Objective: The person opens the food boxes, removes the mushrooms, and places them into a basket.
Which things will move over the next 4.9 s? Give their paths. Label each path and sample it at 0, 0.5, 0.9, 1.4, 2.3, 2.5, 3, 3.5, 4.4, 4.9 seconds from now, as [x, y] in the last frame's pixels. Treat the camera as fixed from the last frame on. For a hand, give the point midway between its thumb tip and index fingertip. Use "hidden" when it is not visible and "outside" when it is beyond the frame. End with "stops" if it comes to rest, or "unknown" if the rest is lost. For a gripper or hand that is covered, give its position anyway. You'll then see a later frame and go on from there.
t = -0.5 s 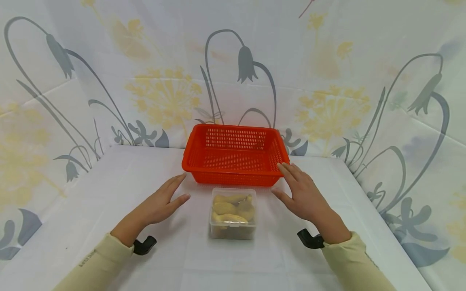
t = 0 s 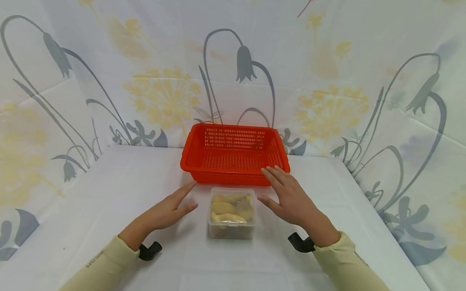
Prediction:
left hand: [200, 192] [209, 200] [213, 204] [217, 207] [222, 205] stops
right hand: [262, 185] [251, 191] [241, 199] [232, 210] [226, 214] [225, 213] [225, 215] [227, 212] [245, 186] [253, 177]

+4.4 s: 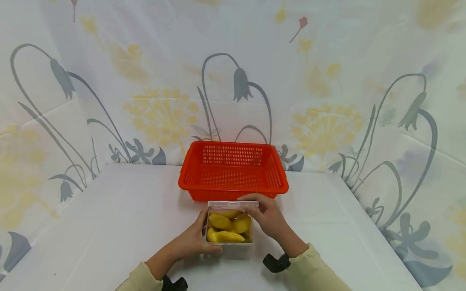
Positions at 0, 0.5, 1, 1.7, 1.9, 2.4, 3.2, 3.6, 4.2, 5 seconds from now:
yellow mushroom: [242, 224] [242, 224] [242, 224] [242, 224] [242, 224] [242, 224] [242, 224] [242, 224] [240, 221] [245, 213]
right hand: [243, 202] [251, 193] [253, 194] [253, 195] [253, 194] [253, 195] [241, 210] [237, 218] [237, 221] [242, 211]

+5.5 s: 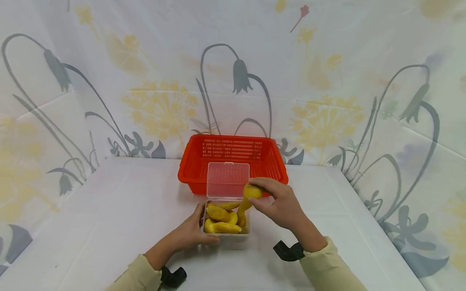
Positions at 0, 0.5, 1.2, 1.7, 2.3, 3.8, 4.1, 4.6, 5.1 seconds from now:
yellow mushroom: [250, 196] [260, 181] [263, 168] [259, 164] [253, 165] [233, 178] stops
right hand: [252, 191] [262, 177] [263, 162] [259, 158] [253, 161] [251, 168] [253, 170] [254, 174] [245, 186]

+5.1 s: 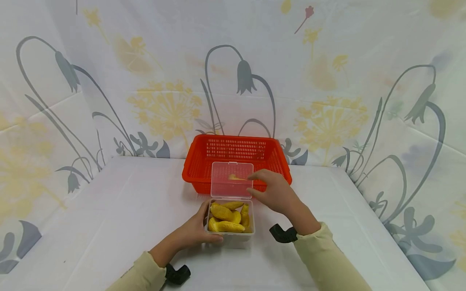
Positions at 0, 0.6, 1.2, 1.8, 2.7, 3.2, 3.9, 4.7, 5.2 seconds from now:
yellow mushroom: [226, 226] [226, 226] [226, 226] [224, 226] [223, 223] [223, 221] [229, 212] [233, 184] [239, 168]
right hand: [249, 185] [237, 205] [230, 218] [228, 225] [229, 222] [230, 219] [234, 207] [243, 184] [247, 169]

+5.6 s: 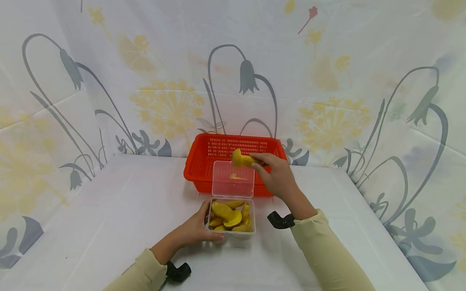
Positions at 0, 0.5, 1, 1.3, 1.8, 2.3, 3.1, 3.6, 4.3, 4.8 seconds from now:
yellow mushroom: [244, 159] [249, 152] [252, 151] [252, 155] [252, 163] [249, 169] [243, 176] [238, 177] stops
right hand: [252, 161] [257, 155] [260, 153] [260, 156] [258, 163] [255, 169] [255, 171] [257, 169] [262, 166] [258, 167]

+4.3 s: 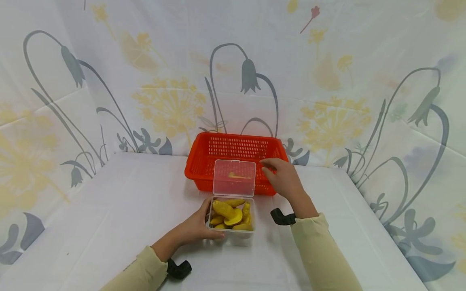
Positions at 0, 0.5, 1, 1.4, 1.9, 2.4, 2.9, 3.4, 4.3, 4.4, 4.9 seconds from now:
yellow mushroom: [227, 213] [227, 213] [227, 213] [227, 213] [227, 213] [223, 211] [223, 212] [227, 208] [242, 182] [243, 179] [253, 165]
right hand: [263, 166] [259, 167] [250, 173] [240, 182] [227, 197] [222, 208] [223, 210] [228, 202] [242, 178] [244, 175] [255, 160]

